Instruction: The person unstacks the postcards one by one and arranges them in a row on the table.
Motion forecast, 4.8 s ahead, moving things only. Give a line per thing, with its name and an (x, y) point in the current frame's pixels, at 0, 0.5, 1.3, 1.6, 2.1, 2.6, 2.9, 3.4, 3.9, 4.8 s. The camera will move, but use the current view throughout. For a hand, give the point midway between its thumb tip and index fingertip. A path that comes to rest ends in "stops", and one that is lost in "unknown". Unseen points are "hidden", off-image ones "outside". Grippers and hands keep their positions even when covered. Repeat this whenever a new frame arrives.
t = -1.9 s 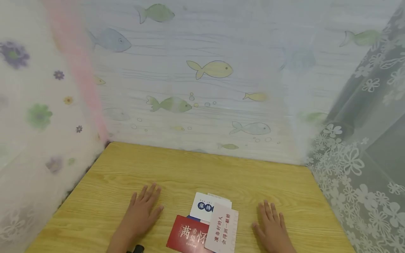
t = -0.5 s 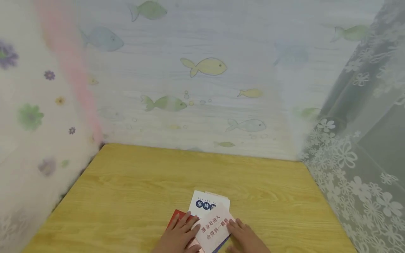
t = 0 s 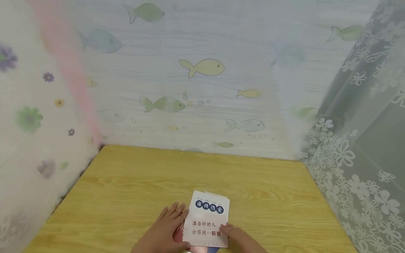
pale pink postcard with two lines of red text: (206, 230) (205, 230) (207, 228) (205, 223) (184, 200) (160, 184) (149, 177) (141, 172) (141, 171) (138, 169)
left hand: (189, 225) (186, 228) (187, 226) (185, 219) (164, 198) (141, 185) (131, 179) (126, 170) (124, 171) (124, 167)
right hand: (217, 241) (223, 229) (223, 231) (222, 227) (200, 200) (174, 182) (162, 175) (155, 171) unknown

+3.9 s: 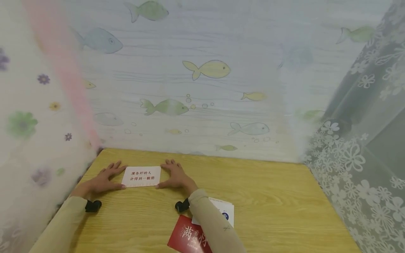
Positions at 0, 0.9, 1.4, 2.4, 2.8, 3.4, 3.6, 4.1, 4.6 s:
pale pink postcard with two lines of red text: (142, 176) (139, 174) (138, 173) (137, 172) stops
left hand: (124, 176) (124, 171) (122, 172) (120, 172) (118, 165) (152, 185) (170, 209) (192, 217) (198, 209)

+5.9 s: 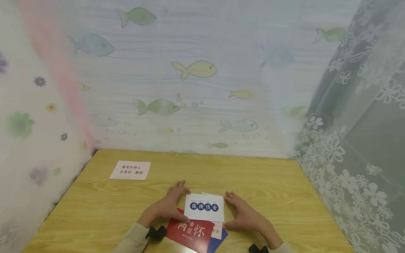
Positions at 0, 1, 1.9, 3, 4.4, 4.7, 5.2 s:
white postcard with blue circles: (204, 207) (203, 207) (190, 189) (163, 170) (159, 169) stops
left hand: (188, 207) (188, 205) (174, 187) (150, 170) (146, 169) stops
right hand: (221, 210) (221, 208) (207, 191) (177, 170) (174, 168) (174, 168) unknown

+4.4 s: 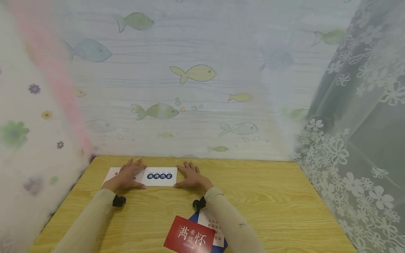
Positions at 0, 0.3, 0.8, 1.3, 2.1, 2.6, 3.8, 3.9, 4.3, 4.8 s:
red postcard with white characters: (190, 237) (190, 237) (190, 237) (190, 237) (190, 237) (190, 236) (192, 237) (192, 235) (193, 233) (194, 227)
left hand: (145, 177) (146, 177) (146, 177) (146, 176) (171, 212) (178, 230) (176, 236) (176, 235) (177, 233) (175, 227)

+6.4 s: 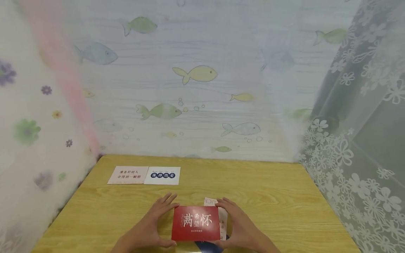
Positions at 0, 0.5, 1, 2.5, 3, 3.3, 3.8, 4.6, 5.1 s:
red postcard with white characters: (196, 223) (196, 224) (197, 217) (196, 178) stops
left hand: (177, 223) (177, 223) (180, 216) (181, 177) stops
right hand: (212, 222) (212, 222) (213, 218) (209, 178) stops

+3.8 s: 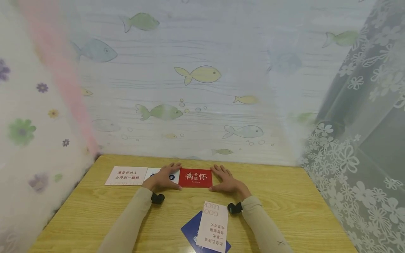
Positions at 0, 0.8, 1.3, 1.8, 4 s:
pale pink GOOD LUCK postcard: (213, 226) (213, 226) (213, 226) (213, 226) outside
dark blue postcard: (199, 234) (199, 234) (199, 234) (199, 234) (208, 233)
left hand: (181, 176) (180, 177) (180, 177) (186, 180) (198, 240)

